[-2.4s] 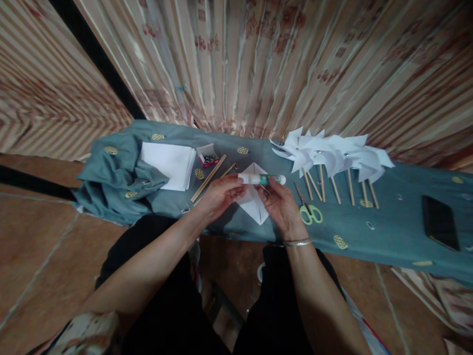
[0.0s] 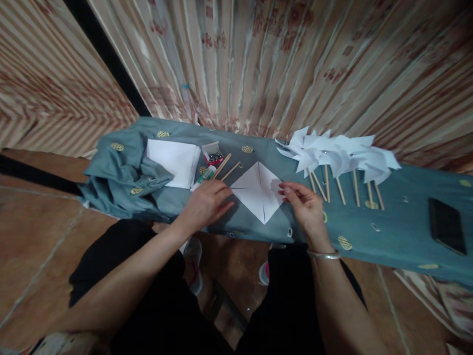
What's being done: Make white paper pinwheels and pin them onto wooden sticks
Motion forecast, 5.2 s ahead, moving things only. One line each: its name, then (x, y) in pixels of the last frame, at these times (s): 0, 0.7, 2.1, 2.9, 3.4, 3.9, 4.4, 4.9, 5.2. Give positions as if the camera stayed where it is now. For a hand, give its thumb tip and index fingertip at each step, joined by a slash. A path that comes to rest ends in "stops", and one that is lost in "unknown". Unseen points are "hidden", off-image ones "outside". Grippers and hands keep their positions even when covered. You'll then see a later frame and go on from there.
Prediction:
left hand: (231, 201)/(231, 194) (255, 212)/(256, 213) (254, 198)/(258, 200) (254, 197)/(257, 200) (254, 197)/(257, 200) (256, 201)/(259, 200) (255, 201)/(257, 201) (244, 195)/(256, 189) (258, 214)/(257, 211)
right hand: (284, 188)/(282, 185) (278, 214)/(265, 206) (265, 195)/(262, 196) (269, 201)/(259, 188) (265, 200)/(257, 188) (262, 201)/(255, 189) (282, 188)/(282, 175) (280, 196)/(281, 189) (282, 196)/(280, 189)

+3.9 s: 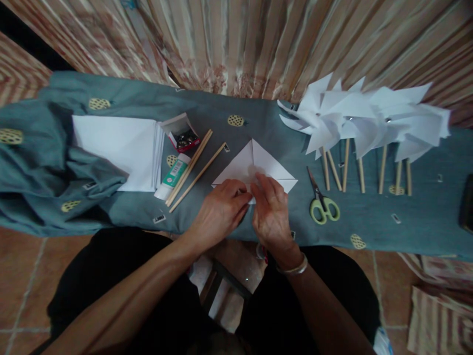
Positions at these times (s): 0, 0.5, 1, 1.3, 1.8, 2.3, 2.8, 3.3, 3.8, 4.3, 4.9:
left hand: (248, 204)/(252, 200) (247, 204)/(250, 201) (230, 198)/(248, 188) (251, 220)/(250, 214) (248, 215)/(247, 216) (248, 222)/(256, 208) (248, 216)/(256, 209) (246, 212)/(254, 208) stops
right hand: (256, 201)/(247, 184) (285, 184)/(284, 163) (281, 194)/(283, 182) (284, 196)/(281, 183) (269, 206)/(263, 193) (261, 200)/(259, 198) (257, 193)/(256, 195) (255, 191)/(256, 195) (255, 193)/(255, 196) (254, 193)/(255, 195) (255, 195)/(251, 191)

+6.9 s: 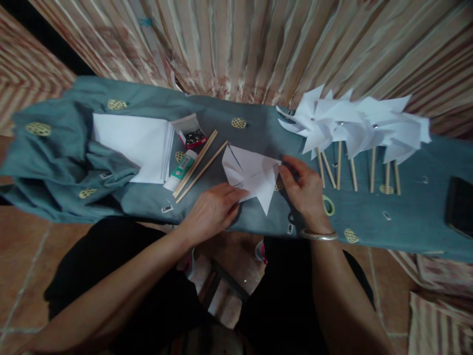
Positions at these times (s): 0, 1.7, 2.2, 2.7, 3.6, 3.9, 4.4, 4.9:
slit white paper square (pinwheel head): (253, 176) hidden (262, 191) (261, 191) (257, 187) stops
right hand: (282, 168)/(281, 156) (303, 200)/(294, 188) (288, 218)/(276, 214) (270, 210)/(269, 209) (263, 197)/(260, 199) stops

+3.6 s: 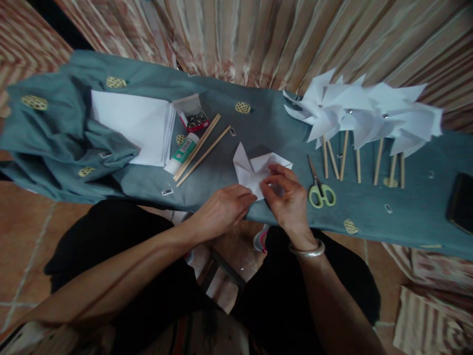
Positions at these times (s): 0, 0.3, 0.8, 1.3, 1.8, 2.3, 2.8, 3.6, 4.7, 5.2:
right hand: (264, 183)/(261, 185) (263, 184)/(260, 185) (262, 184)/(259, 185) (261, 183)/(259, 184) (261, 183)/(258, 184) (261, 184)/(254, 181) (261, 192)/(249, 182) (262, 198)/(252, 177) stops

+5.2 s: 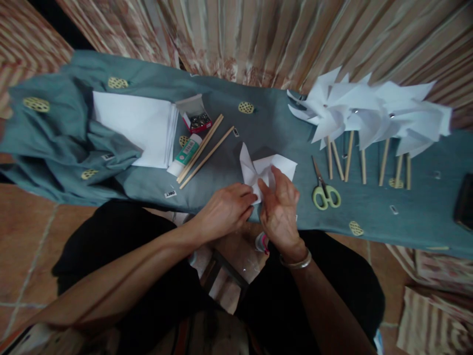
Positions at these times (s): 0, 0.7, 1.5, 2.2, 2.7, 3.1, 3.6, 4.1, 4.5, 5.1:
slit white paper square (pinwheel head): (262, 174) (262, 174) (269, 178) (260, 177) (260, 176) (264, 181) (266, 184) (264, 180) stops
left hand: (252, 207)/(255, 205) (252, 207)/(255, 206) (253, 205)/(261, 200) (262, 207)/(263, 197) (260, 206)/(257, 205) unknown
right hand: (265, 198)/(256, 180) (263, 198)/(255, 178) (290, 171)/(295, 150) (291, 188)/(291, 173) (296, 187)/(291, 174) (291, 207)/(281, 192) (284, 210)/(278, 207) (275, 192)/(272, 193) (270, 191)/(267, 193) (271, 190)/(266, 189)

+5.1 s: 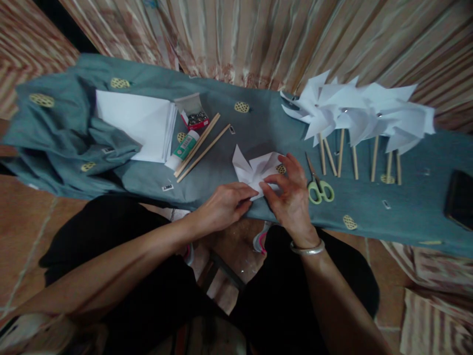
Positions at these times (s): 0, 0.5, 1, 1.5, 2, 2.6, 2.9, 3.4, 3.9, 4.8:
left hand: (250, 202)/(261, 198) (249, 202)/(261, 196) (249, 202)/(261, 197) (249, 202)/(260, 198) (248, 201)/(261, 197) (250, 201)/(258, 199) (250, 200)/(259, 198) (249, 200)/(258, 199) (251, 198)/(259, 198) (250, 176)/(253, 170)
right hand: (264, 184)/(260, 183) (268, 190)/(255, 186) (265, 190)/(252, 183) (262, 189)/(250, 181) (262, 194)/(253, 182) (261, 194)/(251, 181) (265, 194)/(255, 181) (264, 195)/(253, 179) (259, 194)/(250, 180) (265, 192)/(254, 182)

